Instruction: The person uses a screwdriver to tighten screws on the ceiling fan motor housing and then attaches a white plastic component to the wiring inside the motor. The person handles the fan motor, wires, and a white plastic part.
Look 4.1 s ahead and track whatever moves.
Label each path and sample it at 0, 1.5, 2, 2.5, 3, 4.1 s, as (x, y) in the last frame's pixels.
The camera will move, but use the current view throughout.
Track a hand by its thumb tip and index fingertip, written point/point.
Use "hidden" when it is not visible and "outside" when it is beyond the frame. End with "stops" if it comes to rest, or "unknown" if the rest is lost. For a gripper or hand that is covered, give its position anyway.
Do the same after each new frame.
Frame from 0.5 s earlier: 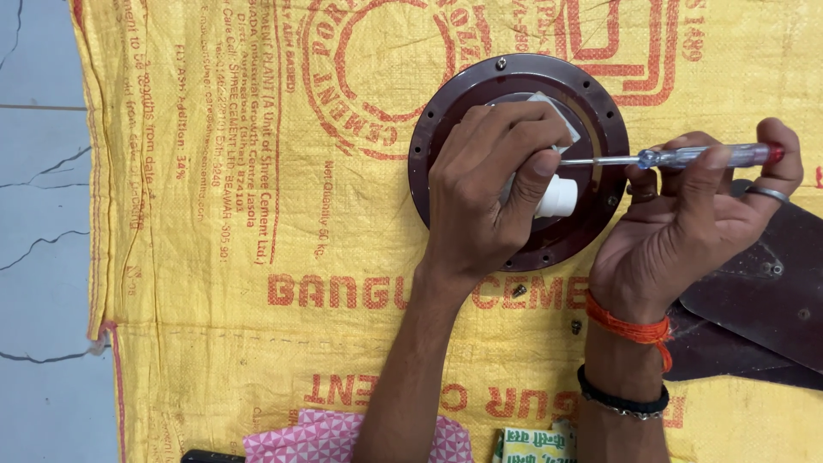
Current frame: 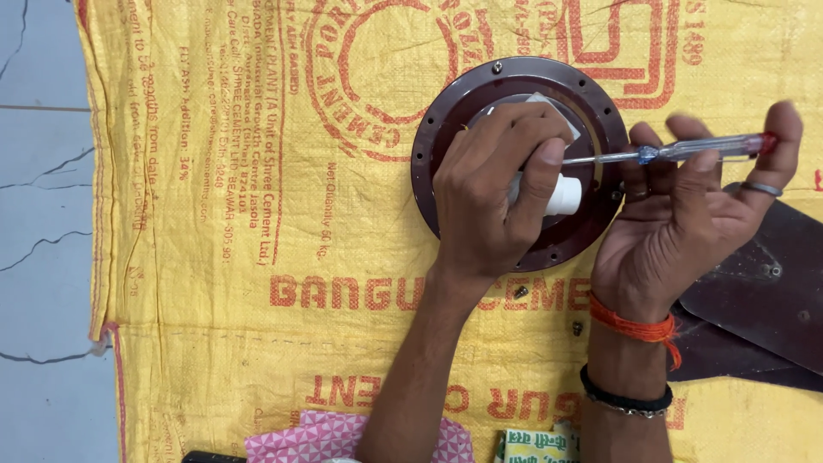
clear screwdriver with red cap: (673, 152) (671, 157) (663, 158) stops
right hand: (710, 160)/(771, 131) (720, 167)/(777, 139) (707, 154)/(775, 129) (709, 152)/(754, 129) (703, 151)/(743, 138) (691, 147)/(734, 137)

